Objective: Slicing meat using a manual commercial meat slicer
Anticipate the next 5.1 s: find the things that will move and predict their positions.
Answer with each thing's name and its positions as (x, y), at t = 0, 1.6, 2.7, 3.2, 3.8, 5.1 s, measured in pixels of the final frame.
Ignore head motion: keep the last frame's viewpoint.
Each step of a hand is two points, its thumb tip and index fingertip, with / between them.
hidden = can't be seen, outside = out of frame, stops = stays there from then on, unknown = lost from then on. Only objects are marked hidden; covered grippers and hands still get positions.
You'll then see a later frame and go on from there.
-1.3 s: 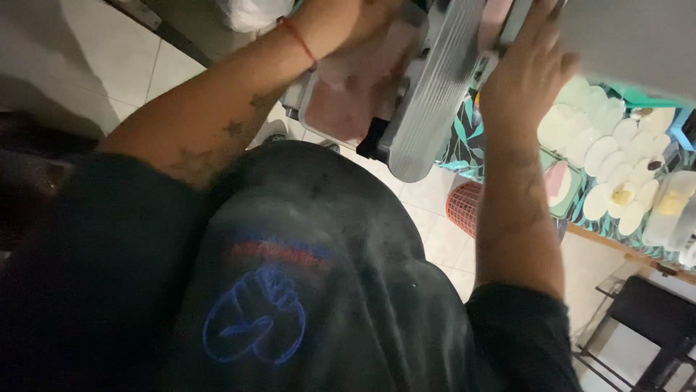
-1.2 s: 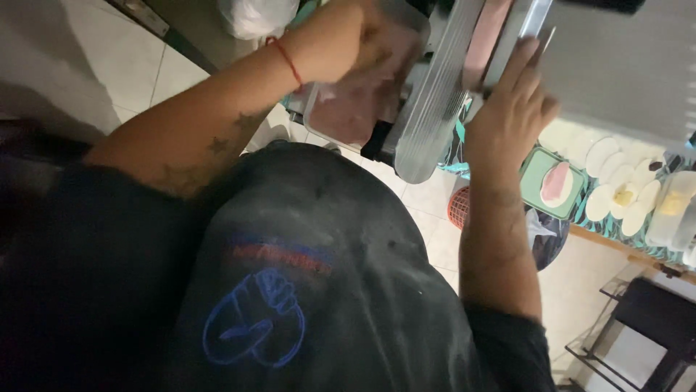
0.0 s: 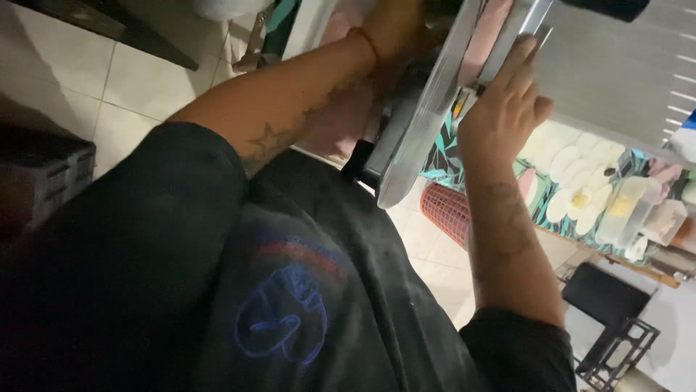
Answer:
metal slicer carriage with black handle: (609, 60) (577, 160) (589, 95) (554, 180) (603, 121) (584, 150)
block of pink ham: (485, 38) (445, 133) (475, 63) (434, 145) (468, 94) (450, 123)
left hand: (440, 40)/(444, 26) (415, 41)/(407, 41) (374, 73)/(354, 77) (358, 99)/(352, 94) (436, 66)/(443, 36) (388, 22)/(378, 25)
right hand: (506, 90)/(532, 43) (448, 192)/(481, 161) (501, 109)/(530, 52) (444, 205)/(474, 174) (475, 154)/(508, 118) (457, 183)/(489, 151)

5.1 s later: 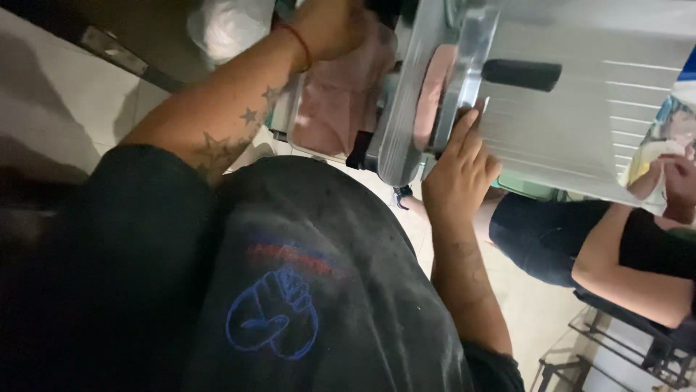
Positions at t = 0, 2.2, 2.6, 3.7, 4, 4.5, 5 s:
metal slicer carriage with black handle: (565, 93) (558, 105) (553, 107) outside (577, 43) (553, 120) (569, 22)
block of pink ham: (434, 96) (433, 105) (429, 110) outside (442, 49) (426, 120) (445, 27)
thin ham slice: hidden hidden hidden (358, 26) (364, 33) (364, 64) hidden
right hand: (453, 152)/(475, 113) (455, 161)/(473, 123) (453, 166)/(468, 130) (476, 41)/outside (460, 110)/(484, 63) (442, 180)/(465, 141) (437, 79)/(489, 30)

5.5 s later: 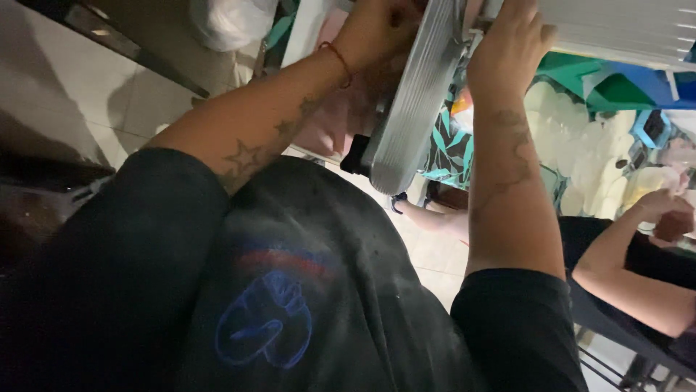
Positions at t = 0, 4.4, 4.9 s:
metal slicer carriage with black handle: (604, 26) outside (589, 44)
block of pink ham: (472, 13) outside (475, 42)
right hand: (513, 42)/(504, 14) (503, 14)/outside (464, 95)/(514, 58)

